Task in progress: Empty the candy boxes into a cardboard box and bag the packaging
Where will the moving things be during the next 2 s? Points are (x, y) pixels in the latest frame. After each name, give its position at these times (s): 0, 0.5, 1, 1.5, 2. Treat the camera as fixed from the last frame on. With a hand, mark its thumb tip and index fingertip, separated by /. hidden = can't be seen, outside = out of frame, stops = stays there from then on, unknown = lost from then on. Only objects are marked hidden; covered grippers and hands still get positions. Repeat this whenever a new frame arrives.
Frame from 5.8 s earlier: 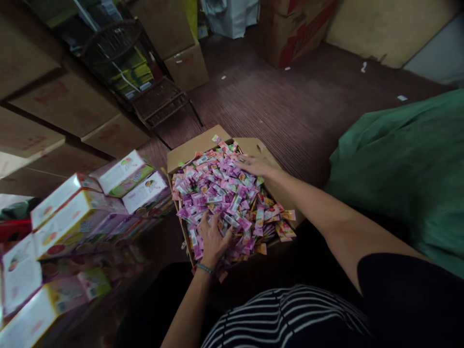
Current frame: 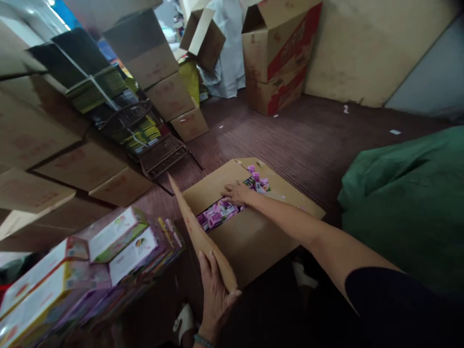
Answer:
left hand: (242, 287)/(214, 252) (248, 267)/(235, 243) (251, 266)/(238, 242) (214, 214)/(204, 202) (218, 173)/(211, 182)

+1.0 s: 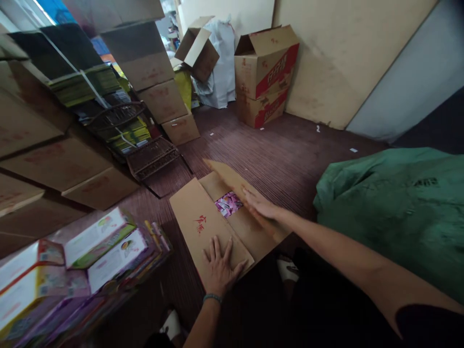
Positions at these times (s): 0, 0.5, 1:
left hand: (242, 261)/(230, 240) (207, 214)/(197, 203) (212, 176)/(203, 185)
right hand: (246, 199)/(245, 196) (242, 223)/(240, 211) (271, 212)/(280, 205)

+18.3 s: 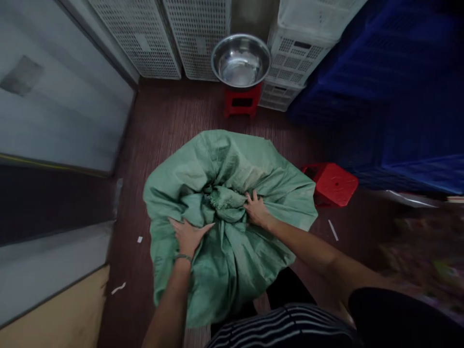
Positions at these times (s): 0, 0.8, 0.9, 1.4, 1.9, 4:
large green woven sack: (226, 220) (195, 218) (201, 212) (214, 192) (220, 188) (209, 191)
left hand: (206, 223)/(178, 217) (187, 192)/(175, 180) (190, 190)/(181, 181) (205, 181)/(199, 170) (214, 183)/(206, 172) (190, 193)/(184, 194)

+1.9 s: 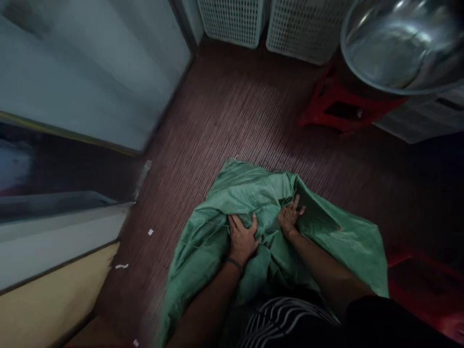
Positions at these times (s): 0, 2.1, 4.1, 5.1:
large green woven sack: (265, 246) (244, 232) (250, 232) (270, 204)
left hand: (259, 237)/(252, 215) (218, 219)/(210, 215) unknown

